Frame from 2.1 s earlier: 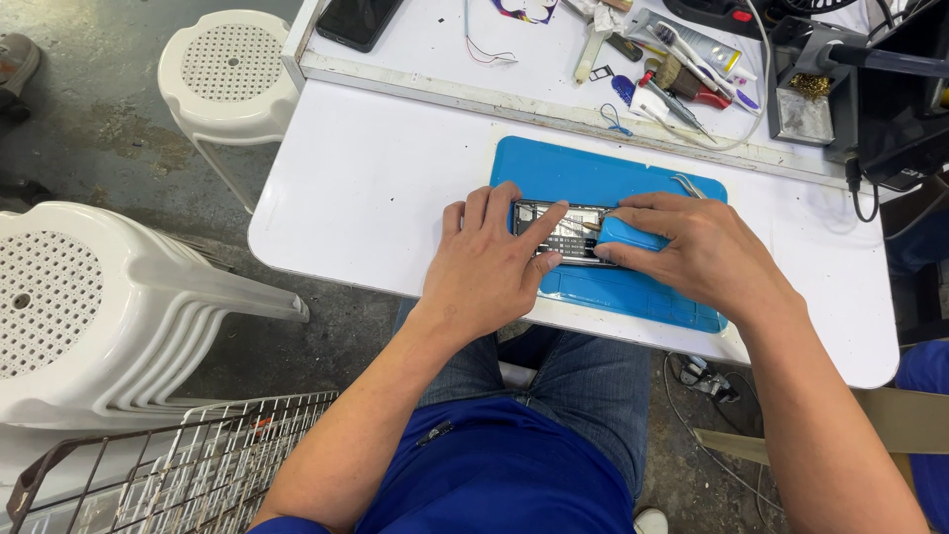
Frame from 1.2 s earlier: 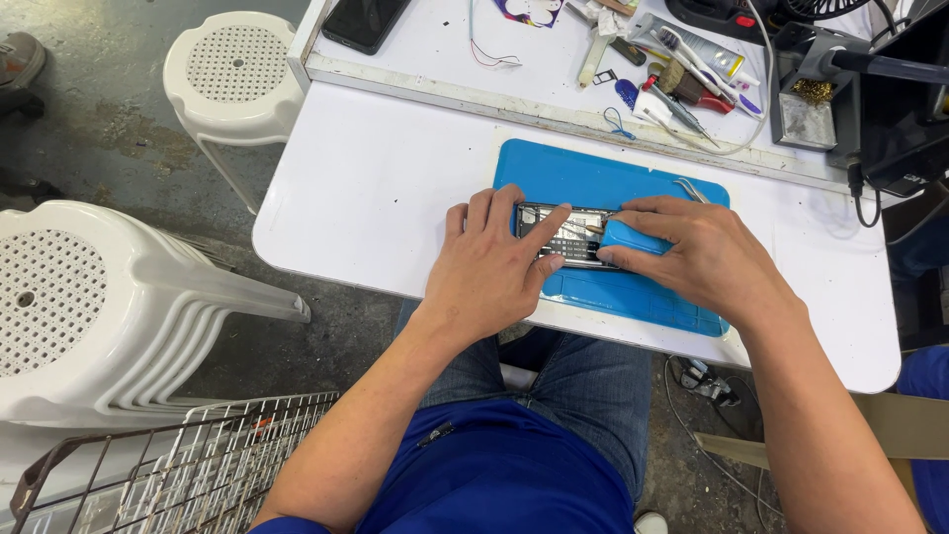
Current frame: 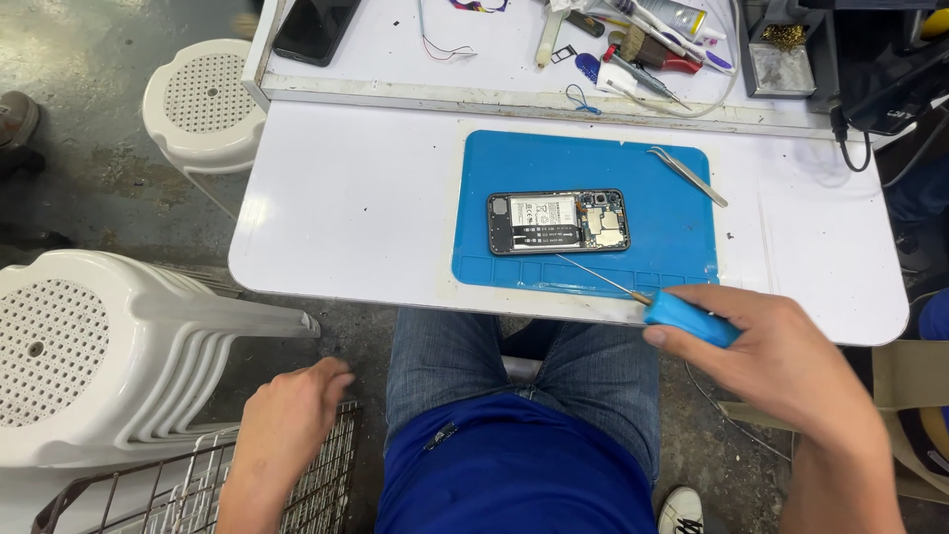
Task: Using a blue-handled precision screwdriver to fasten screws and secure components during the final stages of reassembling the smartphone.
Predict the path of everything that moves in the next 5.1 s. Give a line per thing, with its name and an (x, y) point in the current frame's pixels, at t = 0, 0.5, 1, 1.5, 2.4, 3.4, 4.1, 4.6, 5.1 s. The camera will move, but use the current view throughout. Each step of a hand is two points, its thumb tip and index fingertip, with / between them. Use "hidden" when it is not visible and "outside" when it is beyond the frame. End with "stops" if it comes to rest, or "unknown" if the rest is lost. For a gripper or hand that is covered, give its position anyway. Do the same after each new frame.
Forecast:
blue-handled precision screwdriver: (675, 313) (573, 268) (571, 257) (568, 259) (567, 257) (571, 263) (573, 267) (573, 264) (561, 250)
opened smartphone with exposed battery: (558, 223) (550, 224) (551, 222) (551, 222) (550, 221) (550, 222) (550, 221) (553, 220) (556, 201)
left hand: (347, 378)/(340, 374) (521, 264)/(532, 209) (509, 256)/(525, 211) (507, 255)/(524, 216) (508, 255)/(522, 212) (507, 255)/(521, 217) (507, 256)/(521, 220) (509, 255)/(522, 217) (507, 246)/(519, 204)
right hand: (657, 336)/(659, 306) (554, 283)/(598, 299) (551, 271)/(600, 291) (546, 274)/(578, 253) (548, 270)/(580, 263) (551, 279)/(575, 248) (556, 286)/(577, 255) (555, 282)/(577, 251) (550, 269)/(570, 234)

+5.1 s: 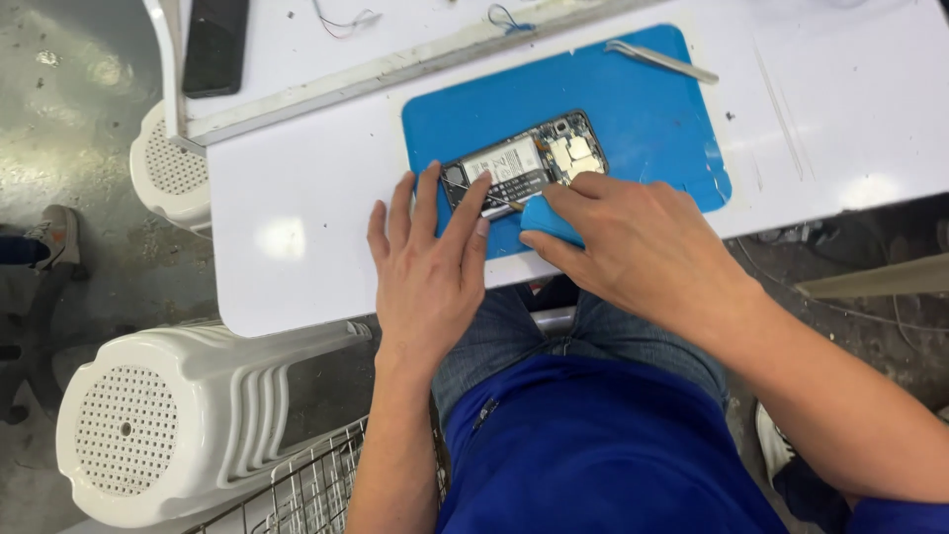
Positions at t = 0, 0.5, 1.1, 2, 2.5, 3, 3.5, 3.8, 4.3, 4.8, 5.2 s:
blue-handled precision screwdriver: (541, 217) (545, 232) (547, 230) (543, 227) (547, 224) (584, 343) (588, 365) (606, 293) (550, 258) stops
opened smartphone with exposed battery: (523, 166) (530, 186) (528, 181) (528, 182) (531, 182) (526, 192) stops
left hand: (482, 227)/(485, 179) (484, 237)/(492, 189) (482, 233)/(489, 188) (484, 233)/(491, 188) (484, 233)/(489, 185) (441, 333)/(451, 345) (347, 397)/(362, 401) (337, 388)/(342, 365) (519, 316)/(473, 217) (514, 299)/(478, 220) (512, 298)/(476, 219)
right hand: (533, 241)/(549, 197) (531, 255)/(556, 222) (532, 253)/(553, 218) (530, 249)/(554, 214) (533, 245)/(561, 219) (573, 378)/(553, 325) (582, 400)/(555, 351) (585, 328)/(589, 262) (527, 279)/(552, 241) (529, 279)/(546, 242) (528, 284)/(545, 245)

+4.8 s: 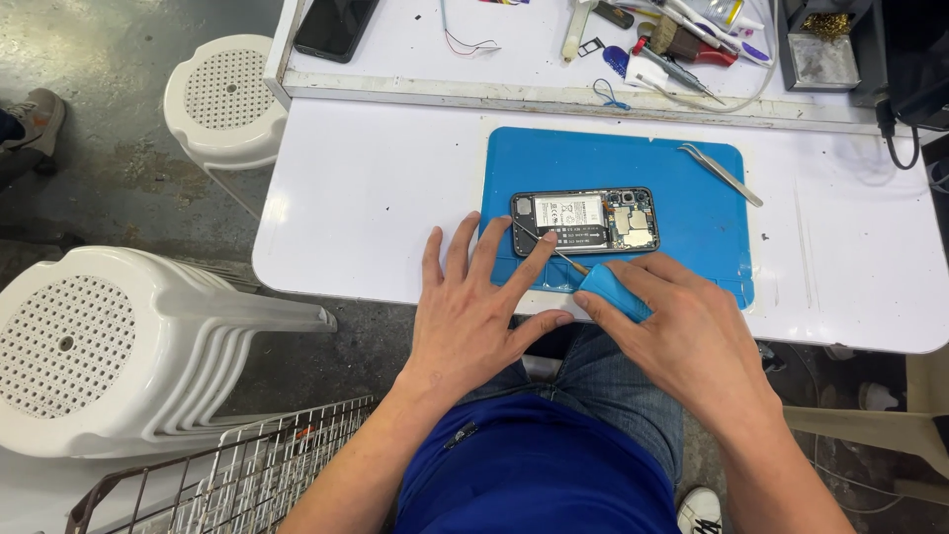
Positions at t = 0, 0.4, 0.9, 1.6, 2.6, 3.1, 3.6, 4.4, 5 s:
blue-handled precision screwdriver: (605, 286) (606, 289) (606, 287) (601, 280) (600, 266) (619, 305) stops
right hand: (588, 302)/(604, 272) (586, 307)/(603, 274) (587, 305)/(603, 274) (582, 294)/(604, 272) (579, 278)/(604, 267) (600, 323)/(615, 285) stops

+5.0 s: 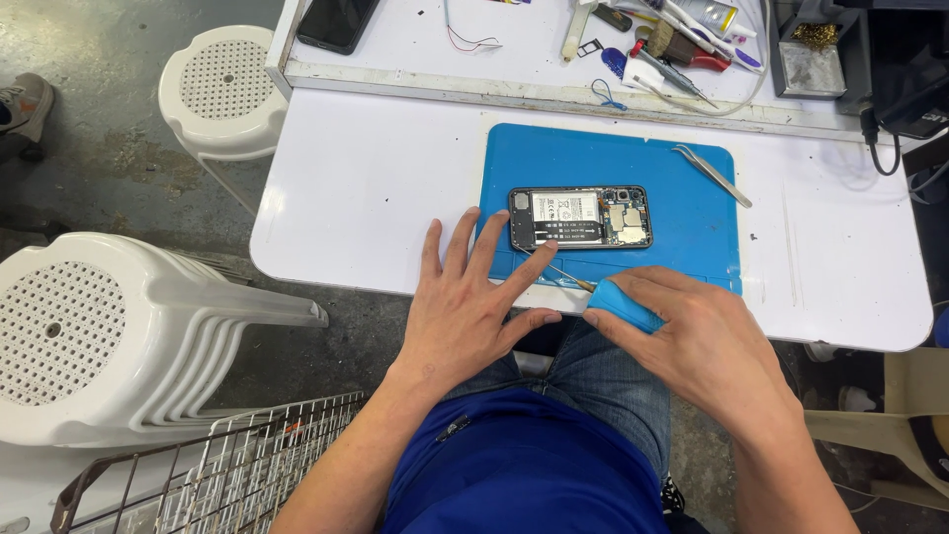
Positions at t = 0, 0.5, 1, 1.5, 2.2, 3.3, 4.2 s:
blue-handled precision screwdriver: (614, 300) (612, 299) (613, 300) (608, 295) (602, 287) (607, 280) (664, 295)
left hand: (559, 314)/(553, 245) (559, 314)/(553, 242) (559, 314)/(551, 242) (560, 315)/(554, 237) (563, 316)/(552, 235) (541, 299)/(525, 232) (457, 328)/(450, 284)
right hand: (593, 317)/(604, 285) (591, 318)/(603, 283) (593, 318)/(606, 286) (588, 313)/(600, 286) (585, 304)/(605, 274) (585, 296)/(599, 269) (644, 309)/(655, 294)

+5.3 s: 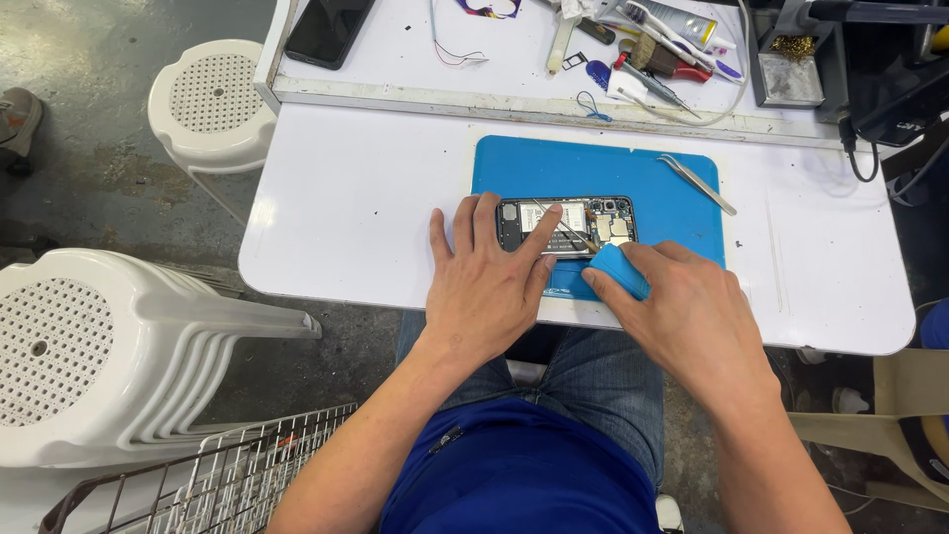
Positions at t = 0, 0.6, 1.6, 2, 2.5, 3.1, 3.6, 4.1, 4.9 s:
blue-handled precision screwdriver: (612, 266) (623, 251) (640, 235) (639, 236) (640, 237) (638, 237) stops
right hand: (590, 279)/(628, 277) (603, 267)/(631, 234) (625, 260)/(636, 213) (624, 260)/(633, 215) (624, 260)/(629, 221) stops

